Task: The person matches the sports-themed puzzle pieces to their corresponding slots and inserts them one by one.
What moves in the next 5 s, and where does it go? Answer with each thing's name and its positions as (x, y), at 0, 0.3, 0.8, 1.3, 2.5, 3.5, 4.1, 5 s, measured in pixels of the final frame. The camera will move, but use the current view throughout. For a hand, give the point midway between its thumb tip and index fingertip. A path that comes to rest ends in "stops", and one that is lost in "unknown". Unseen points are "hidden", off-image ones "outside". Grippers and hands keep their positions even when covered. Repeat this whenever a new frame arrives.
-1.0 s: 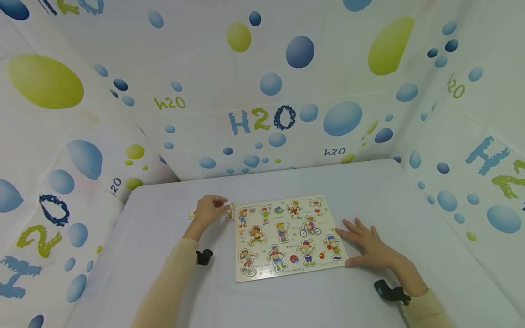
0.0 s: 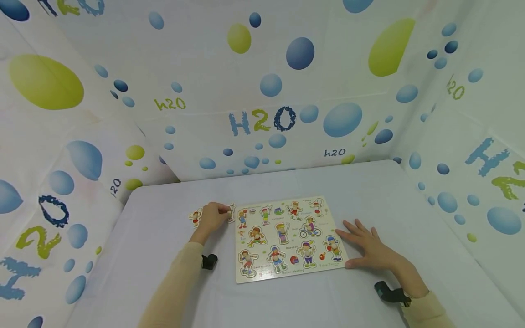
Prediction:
puzzle piece of child in pale outfit: (231, 214) (231, 214) (229, 210) (239, 206) (267, 212) stops
left hand: (223, 212) (223, 212) (221, 209) (232, 204) (260, 209) (260, 215) (261, 215) (239, 207)

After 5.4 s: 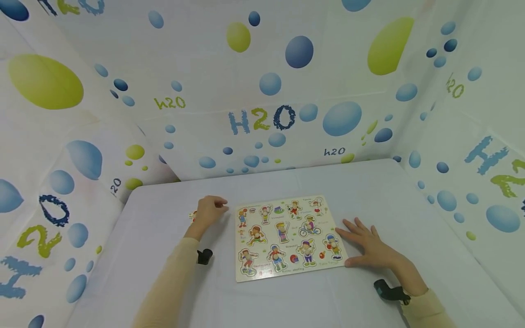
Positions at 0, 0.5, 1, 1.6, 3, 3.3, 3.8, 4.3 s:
basketball player puzzle piece: (208, 212) (208, 212) (208, 212) (210, 211) (236, 210) (243, 215) stops
left hand: (220, 205) (202, 207) (202, 211) (203, 211) (229, 211) (236, 214) stops

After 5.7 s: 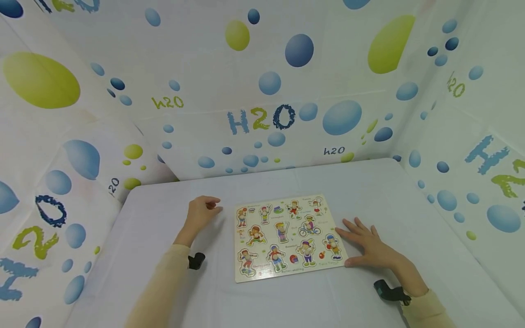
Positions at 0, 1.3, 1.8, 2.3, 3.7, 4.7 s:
puzzle piece of child with red ball: hidden (197, 216) (197, 216) (215, 206) (316, 201) (319, 206)
left hand: (214, 204) (189, 216) (190, 216) (208, 203) (309, 196) (311, 204)

